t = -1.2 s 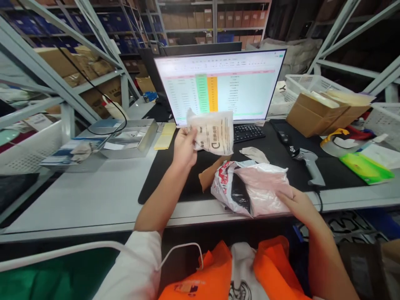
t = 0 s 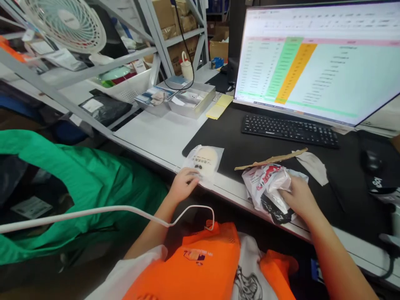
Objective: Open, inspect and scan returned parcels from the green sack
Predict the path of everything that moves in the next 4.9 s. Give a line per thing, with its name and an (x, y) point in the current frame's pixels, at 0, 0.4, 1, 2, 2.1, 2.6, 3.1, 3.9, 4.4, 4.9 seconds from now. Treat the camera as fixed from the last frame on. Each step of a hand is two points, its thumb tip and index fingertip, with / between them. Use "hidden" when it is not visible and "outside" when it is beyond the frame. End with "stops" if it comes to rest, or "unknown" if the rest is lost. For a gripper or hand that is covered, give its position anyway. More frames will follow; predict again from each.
white plastic courier mailer: hidden hidden (269, 188) (277, 190) stops
frosted printed plastic pouch: (204, 161) (207, 161) (201, 166) (203, 165) (203, 166) (207, 144) (321, 116) (329, 121) (319, 117) (314, 120)
left hand: (197, 177)/(199, 180) (209, 169)/(206, 152) (210, 157)/(209, 142) (203, 147)/(202, 149) (202, 147)/(202, 148) (193, 115)/(191, 125) (289, 74)/(274, 81) (284, 113)/(279, 116) (284, 106)/(281, 113) (306, 124)/(288, 125)

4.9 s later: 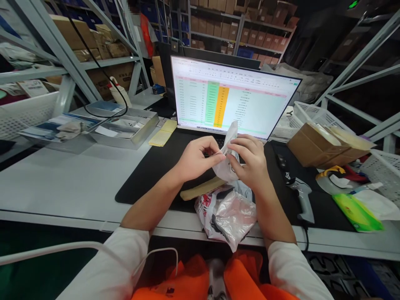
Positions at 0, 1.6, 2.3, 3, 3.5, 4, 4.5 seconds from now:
frosted printed plastic pouch: (227, 156) (204, 170) (198, 171) stops
pair of beige pads in clear wrap: hidden (285, 136) (230, 150) (222, 165) (221, 143) (219, 146) (211, 151)
left hand: (227, 156)/(216, 157) (192, 156)/(185, 156) (223, 152)/(221, 153) (216, 154)/(218, 149) (219, 144)/(216, 151) (215, 138)/(213, 145) (219, 144)/(215, 153)
right hand: (230, 153)/(226, 149) (302, 129)/(290, 122) unknown

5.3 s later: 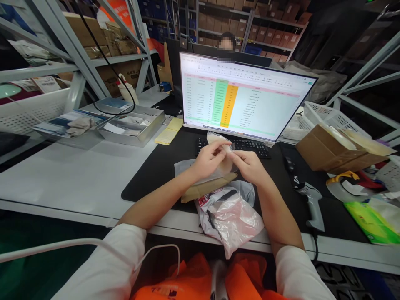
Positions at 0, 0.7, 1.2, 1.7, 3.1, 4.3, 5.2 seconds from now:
pair of beige pads in clear wrap: (222, 154) (222, 155) (229, 137) (233, 136) (220, 153) (221, 146) (230, 145)
left hand: (228, 152)/(231, 147) (233, 153)/(221, 162) (203, 133)/(209, 131) (195, 129)/(203, 124) (208, 130)/(211, 132) (216, 135)/(222, 136) (230, 154)/(226, 152)
right hand: (228, 155)/(230, 166) (229, 156)/(224, 159) (258, 137)/(260, 144) (273, 135)/(270, 136) (232, 159)/(225, 155) (237, 145)/(240, 154) (234, 152)/(235, 156)

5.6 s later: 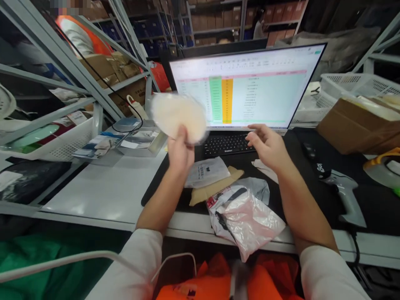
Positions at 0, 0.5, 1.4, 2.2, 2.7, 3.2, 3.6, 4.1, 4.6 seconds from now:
white plastic courier mailer: (245, 215) (245, 215) (233, 206) (247, 205) (255, 205) (261, 220) (218, 178) (201, 194) (201, 194)
frosted printed plastic pouch: (208, 172) (208, 172) (208, 172) (208, 172) (208, 172) (208, 172) (234, 170) (256, 169) (270, 165)
pair of beige pads in clear wrap: (179, 118) (170, 113) (159, 196) (148, 198) (192, 225) (220, 209) (186, 162) (176, 184) (189, 159)
brown cardboard sheet: (212, 189) (212, 189) (212, 189) (236, 236) (248, 260) (257, 288) (204, 234) (201, 228) (201, 228)
left hand: (186, 125)/(183, 119) (171, 116)/(168, 110) (154, 206)/(155, 189) (143, 209)/(153, 190) (182, 235)/(198, 204) (217, 210)/(223, 205) (181, 173)/(191, 167) (177, 187)/(179, 186) (186, 164)/(187, 161)
right hand: (247, 135)/(244, 131) (247, 176)/(230, 167) (237, 198)/(231, 180) unknown

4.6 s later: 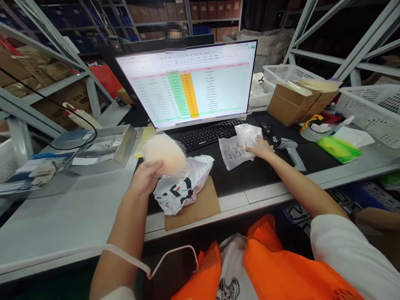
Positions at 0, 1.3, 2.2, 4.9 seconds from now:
white plastic courier mailer: (184, 185) (185, 183) (195, 182) (195, 182)
frosted printed plastic pouch: (239, 146) (247, 143) (236, 134) (111, 213)
pair of beige pads in clear wrap: (164, 155) (213, 193) (173, 191) (170, 195)
left hand: (162, 160)/(162, 159) (209, 196)/(209, 189) (176, 192)/(170, 180) (98, 212)/(77, 218)
right hand: (246, 149)/(257, 135) (256, 127)/(260, 127) (253, 140)/(256, 138) (242, 149)/(240, 147)

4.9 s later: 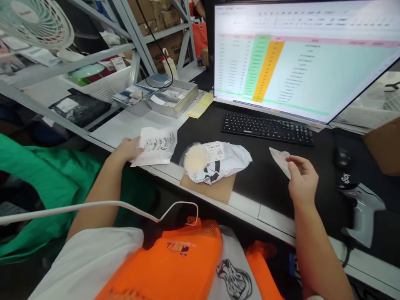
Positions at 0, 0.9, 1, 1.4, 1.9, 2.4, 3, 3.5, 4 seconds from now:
white plastic courier mailer: (222, 162) (222, 162) (222, 162) (222, 162) (222, 162) (222, 162) (211, 152) (218, 161) (218, 169)
frosted printed plastic pouch: (156, 146) (155, 147) (154, 148) (158, 147) (165, 131) (269, 173) (254, 161) (248, 170) (248, 179)
scrap of white paper: (281, 160) (277, 162) (278, 162) (270, 163) (270, 163) (278, 170) (289, 181) stops
left hand: (150, 140)/(139, 136) (173, 147)/(172, 139) (168, 145)/(170, 140) (147, 155)/(143, 148) (147, 138)/(143, 127) (250, 150)/(263, 128) (211, 148)/(213, 152) (238, 181)/(241, 167) (154, 202)/(162, 202)
right hand: (290, 163)/(289, 159) (287, 162)/(287, 158) (287, 162)/(287, 158) (277, 164)/(277, 159) (275, 164)/(274, 160) (281, 171)/(287, 156) (267, 166)/(266, 161) (253, 170)/(265, 159) (215, 256)/(213, 251)

